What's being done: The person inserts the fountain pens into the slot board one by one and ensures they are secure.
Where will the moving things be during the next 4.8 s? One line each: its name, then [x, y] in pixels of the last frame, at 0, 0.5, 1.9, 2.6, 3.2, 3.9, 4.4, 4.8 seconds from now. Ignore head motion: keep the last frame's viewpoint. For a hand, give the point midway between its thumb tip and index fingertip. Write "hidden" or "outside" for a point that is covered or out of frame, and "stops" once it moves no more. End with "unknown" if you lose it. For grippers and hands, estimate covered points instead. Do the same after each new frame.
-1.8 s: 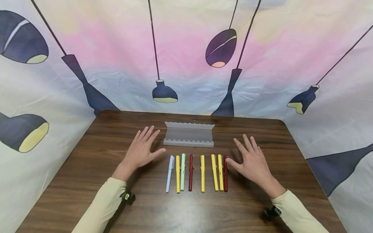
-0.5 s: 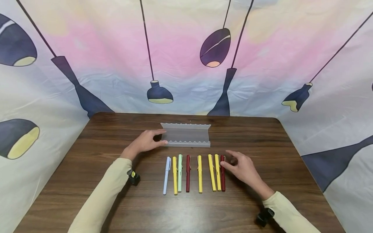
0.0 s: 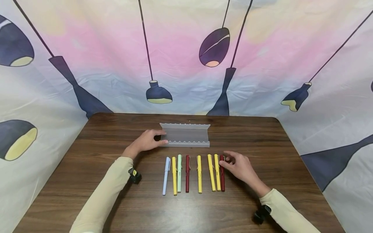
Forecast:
dark red fountain pen: [223, 173] [222, 173] [227, 162] [221, 145] [212, 132] [209, 127] [207, 129] [206, 129]
right hand: [217, 158] [216, 159] [221, 147] [216, 129] [208, 119] [205, 115] [203, 119] [202, 120]

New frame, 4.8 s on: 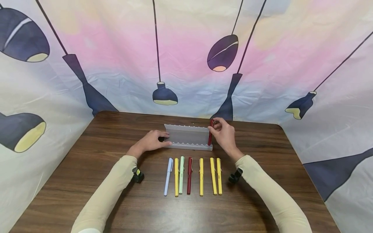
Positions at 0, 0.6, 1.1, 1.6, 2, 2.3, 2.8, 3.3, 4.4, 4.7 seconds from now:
yellow fountain pen: [220, 176] [220, 176] [220, 176] [220, 176] [220, 176] [220, 176] [220, 176] [220, 176] [222, 174] [223, 169]
right hand: [206, 123] [206, 123] [209, 123] [215, 133] [216, 145] [215, 155] [213, 162] [212, 162] [214, 160] [216, 154]

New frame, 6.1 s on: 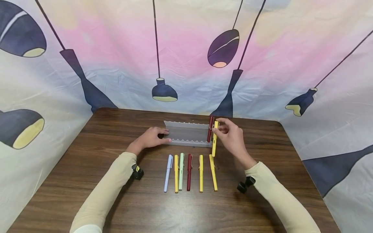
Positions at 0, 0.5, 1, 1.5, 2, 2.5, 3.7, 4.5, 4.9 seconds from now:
yellow fountain pen: [214, 139] [210, 131] [207, 128] [206, 130] stops
right hand: [210, 125] [207, 118] [205, 115] [203, 118] [202, 120] [202, 120] [208, 131] [207, 155] [205, 158]

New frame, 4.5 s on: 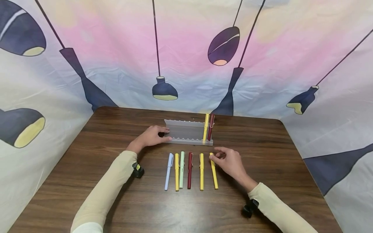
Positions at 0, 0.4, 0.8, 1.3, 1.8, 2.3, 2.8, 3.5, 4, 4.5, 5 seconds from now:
yellow fountain pen: [214, 171] [214, 171] [214, 171] [216, 170] [218, 161] [214, 151] [210, 141] [204, 128] stops
right hand: [207, 154] [205, 157] [205, 158] [207, 156] [209, 146] [207, 137] [204, 128] [200, 116] [199, 116] [197, 118] [197, 119]

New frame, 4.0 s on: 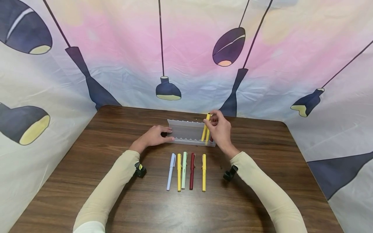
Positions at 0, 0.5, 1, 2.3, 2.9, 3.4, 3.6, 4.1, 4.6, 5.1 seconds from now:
right hand: [202, 117] [200, 119] [201, 120] [206, 132] [200, 150] [198, 157] [198, 157] [196, 158] [199, 158] [199, 156]

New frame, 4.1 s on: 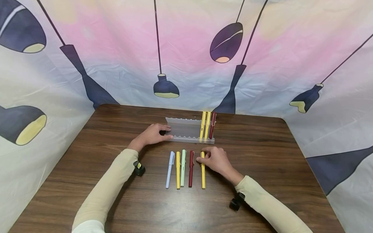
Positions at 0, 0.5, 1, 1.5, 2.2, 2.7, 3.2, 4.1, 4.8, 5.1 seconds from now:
yellow fountain pen: [203, 170] [204, 170] [206, 169] [206, 160] [204, 136] [202, 125] [199, 124] stops
right hand: [195, 156] [197, 156] [197, 154] [199, 144] [200, 121] [198, 112] [196, 112] [194, 115] stops

